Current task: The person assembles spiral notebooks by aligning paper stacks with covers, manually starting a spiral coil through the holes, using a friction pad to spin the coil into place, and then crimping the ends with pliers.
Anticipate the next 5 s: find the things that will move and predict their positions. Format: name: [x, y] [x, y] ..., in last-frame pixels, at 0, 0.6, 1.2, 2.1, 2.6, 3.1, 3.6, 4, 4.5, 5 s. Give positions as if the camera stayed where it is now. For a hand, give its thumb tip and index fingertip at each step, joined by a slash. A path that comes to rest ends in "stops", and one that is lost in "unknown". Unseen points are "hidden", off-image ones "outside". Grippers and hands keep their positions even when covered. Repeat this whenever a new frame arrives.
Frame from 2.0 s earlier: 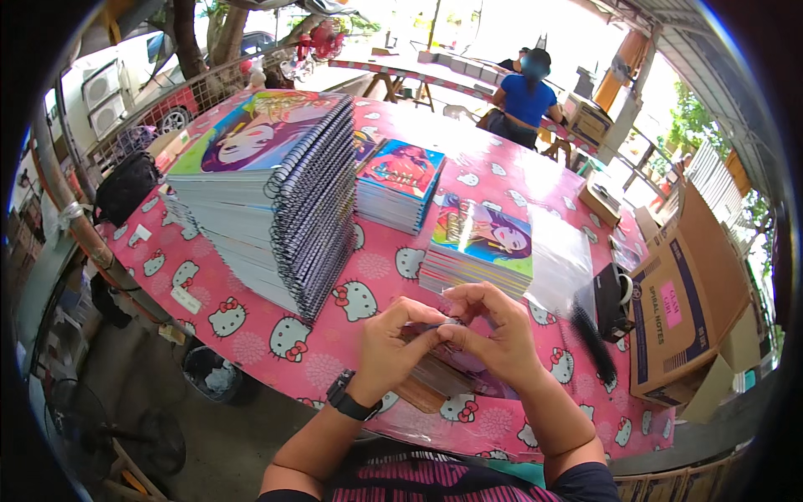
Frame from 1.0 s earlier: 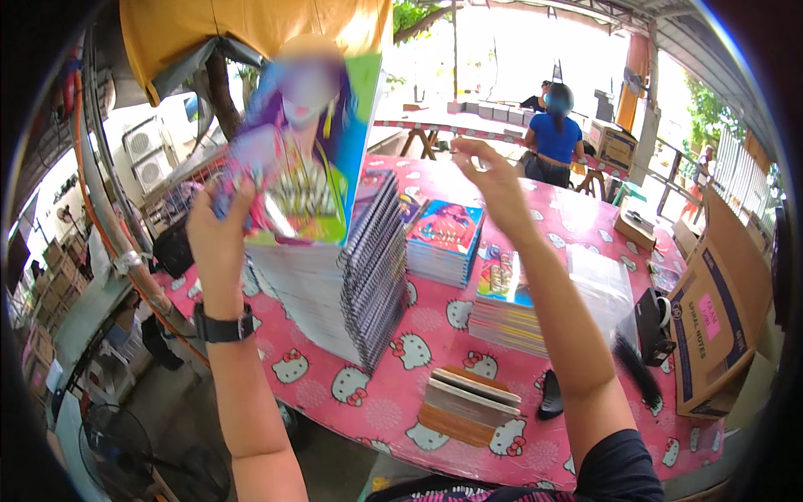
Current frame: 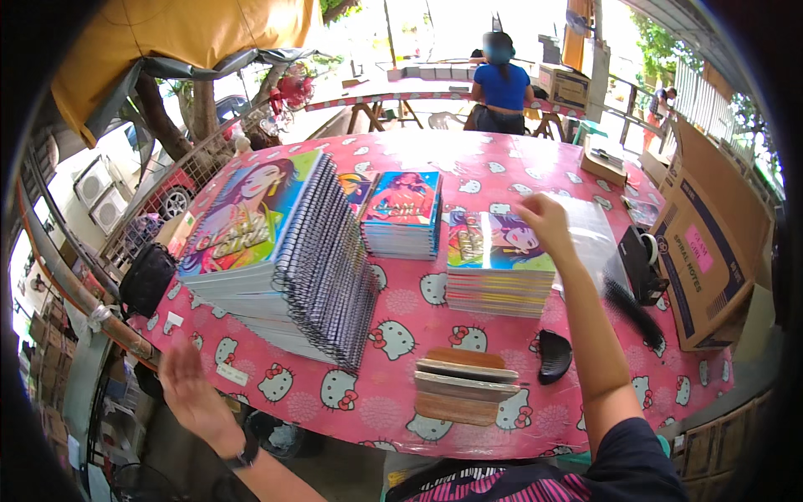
notebook with purple-haired girl cover: [499, 241] [502, 311] [475, 358] [467, 372] [455, 368] [453, 370] [458, 370] [453, 371] stops
black friction pad: [553, 356] [553, 356] [553, 356] [553, 356] [553, 356] [553, 356] [554, 355] [543, 365] [536, 365] [518, 358]
black spiral coil: hidden hidden hidden [599, 316] [562, 374] [557, 376] [556, 404] [556, 404] [552, 388] [547, 382]
left hand: [165, 382]/[167, 347] [420, 330]/[399, 302] [392, 362]/[373, 333] [428, 365]/[386, 327] [530, 380]/[514, 364] [529, 384]/[515, 365] [532, 390]/[529, 379] [526, 384]/[521, 372] [506, 388]/[495, 375] [509, 388]/[495, 350]
right hand: [513, 209]/[518, 202] [556, 338]/[563, 329] [513, 387]/[520, 364] [591, 330]/[587, 305] [544, 379]/[544, 366] [545, 386]/[539, 372] [546, 362]/[541, 333] [541, 387]/[535, 352] [558, 368]/[526, 373] [526, 366]/[520, 361]

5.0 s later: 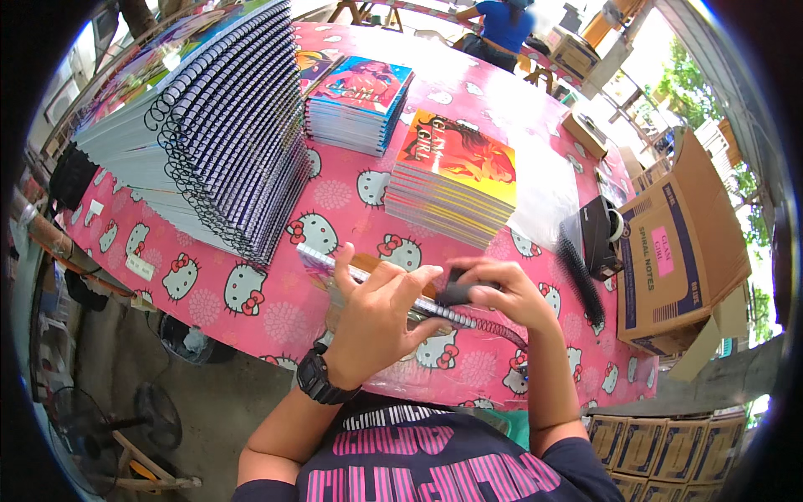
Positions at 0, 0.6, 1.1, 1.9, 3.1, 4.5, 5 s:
notebook with purple-haired girl cover: [376, 286] [385, 287] [388, 287] [394, 286] [414, 301] [195, 50] [172, 50]
black friction pad: [462, 290] [472, 297] [456, 291] [406, 249] [426, 249] hidden [453, 287]
black spiral coil: [489, 328] [477, 324] [462, 321] [427, 293] [439, 296] [279, 61] [245, 68]
left hand: [445, 324]/[438, 273] [424, 311]/[413, 254] [360, 282]/[321, 228] [347, 268]/[340, 239] [365, 266]/[363, 246] [93, 100]/[119, 89] [50, 198]/[51, 174]
right hand: [471, 302]/[461, 293] [510, 302]/[463, 295] [488, 299]/[440, 293] [395, 257]/[397, 251] [417, 284]/[402, 229] outside [364, 45]/[370, 30]

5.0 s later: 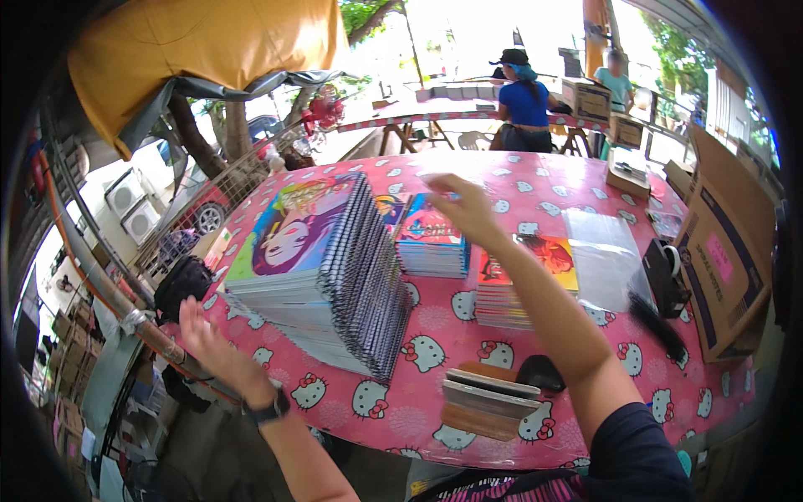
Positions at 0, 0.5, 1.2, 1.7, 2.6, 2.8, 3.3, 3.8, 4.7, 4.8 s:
orange Glam Girl notebook: [540, 260] [562, 262] [480, 387] [480, 380] [506, 386] [495, 381] [488, 382] stops
black friction pad: [541, 373] [541, 373] [541, 373] [541, 373] [541, 373] [541, 373] [541, 373] [541, 373] [555, 376] [558, 367]
black spiral coil: hidden hidden hidden hidden [631, 320] [595, 376] [585, 387] [586, 391] [581, 408] [581, 408]
left hand: [197, 320]/[189, 300] [442, 386]/[428, 356] [433, 378]/[423, 349] [431, 363]/[421, 338] [487, 378]/[450, 341] [545, 400]/[549, 375] [554, 401]/[550, 377] [553, 396]/[549, 374] [558, 404]/[551, 390] [562, 404]/[554, 385]
right hand: [428, 197]/[428, 180] [591, 270]/[599, 262] [526, 416]/[537, 388] [526, 390]/[530, 376] [634, 330]/[629, 315] [587, 381]/[577, 370] [569, 395]/[571, 382] [570, 399]/[572, 388] [562, 369]/[562, 352] [566, 383]/[564, 358]

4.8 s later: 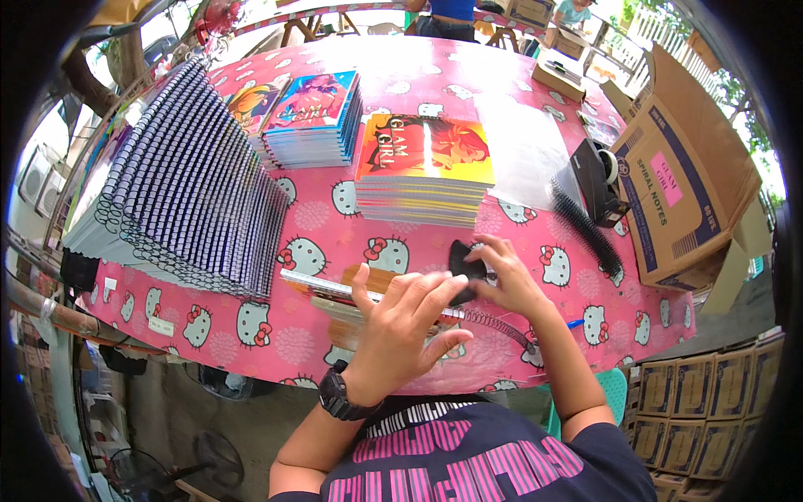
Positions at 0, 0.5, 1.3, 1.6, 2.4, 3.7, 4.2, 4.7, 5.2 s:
orange Glam Girl notebook: [364, 297] [367, 298] [364, 298] [375, 302] [366, 303] [389, 317] [391, 330] hidden [107, 142]
black friction pad: [465, 270] [482, 271] [455, 308] [419, 268] [409, 274] [351, 264] stops
black spiral coil: [497, 325] [497, 325] [468, 327] [460, 315] [420, 303] [417, 274] [398, 270] hidden [91, 154]
left hand: [467, 325]/[455, 299] [440, 321]/[421, 295] [404, 315]/[388, 288] [402, 314]/[374, 252] [317, 287]/[308, 261] [371, 281]/[363, 259] [391, 288]/[373, 262] unknown
right hand: [477, 288]/[473, 260] [493, 291]/[466, 271] [485, 298]/[447, 284] [449, 279]/[422, 273] [392, 266]/[381, 259] [383, 291]/[373, 243] [398, 292]/[378, 260] outside [189, 44]/[196, 49]

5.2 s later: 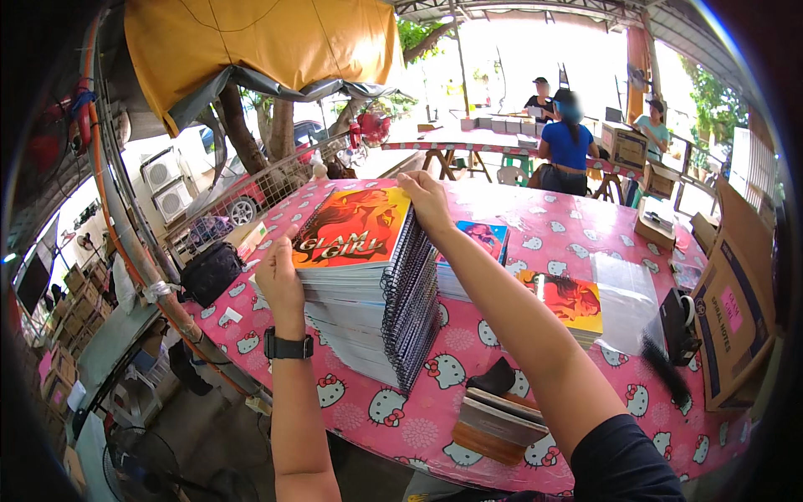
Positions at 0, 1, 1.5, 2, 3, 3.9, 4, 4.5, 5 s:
orange Glam Girl notebook: [562, 299] [562, 299] [562, 299] [562, 299] [562, 299] [558, 304] [556, 305] [564, 293] [519, 395]
left hand: [281, 236]/[287, 225] [267, 250]/[283, 238] [258, 280]/[283, 269] [266, 292]/[288, 277] [222, 275]/[260, 248] [500, 375]/[499, 346] [497, 374]/[496, 346] [504, 351]/[474, 310] [467, 381]/[467, 360]
right hand: [402, 174]/[401, 178] [418, 183]/[410, 194] [429, 205]/[417, 210] [411, 243]/[426, 222] [419, 279]/[421, 227] [597, 318]/[600, 314] [595, 316]/[596, 315] [611, 335]/[619, 320] [552, 436]/[560, 418]

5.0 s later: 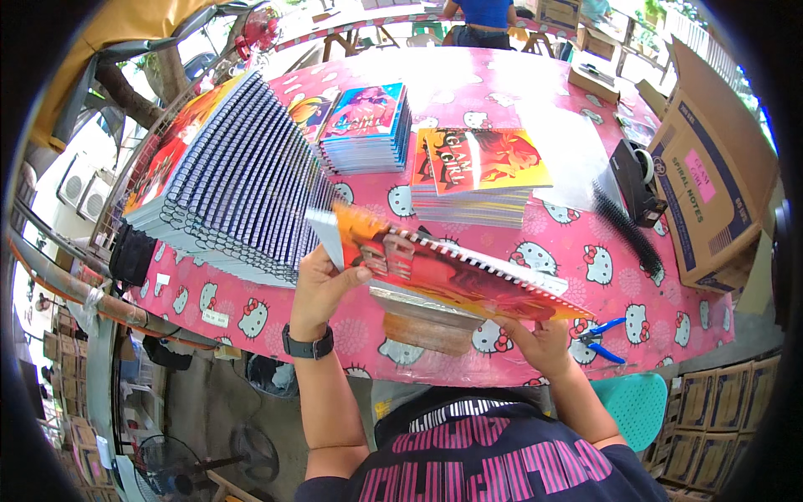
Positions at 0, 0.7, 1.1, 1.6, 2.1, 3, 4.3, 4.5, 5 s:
orange Glam Girl notebook: [452, 270] [414, 286] [413, 293] [415, 288] [410, 288] [409, 288] [421, 291] stops
black friction pad: [424, 233] [424, 233] [424, 233] [424, 233] [424, 233] [424, 233] [481, 256] [463, 258] [440, 257]
black spiral coil: hidden hidden hidden [628, 203] [529, 314] [528, 339] [518, 315] [500, 308] [483, 303]
left hand: [369, 270]/[364, 243] [334, 274]/[328, 238] [350, 262]/[356, 247] [498, 317]/[483, 280] [477, 317]/[480, 304] [495, 324]/[493, 312] [447, 308]/[426, 267] [447, 308]/[420, 249] [391, 289]/[347, 250]
right hand: [497, 321]/[503, 298] [470, 316]/[476, 272] [622, 228]/[638, 213] [636, 211]/[640, 195] [517, 319]/[507, 300] [457, 269]/[445, 237] [497, 285]/[489, 272] [494, 289]/[476, 277] [467, 274]/[455, 262]

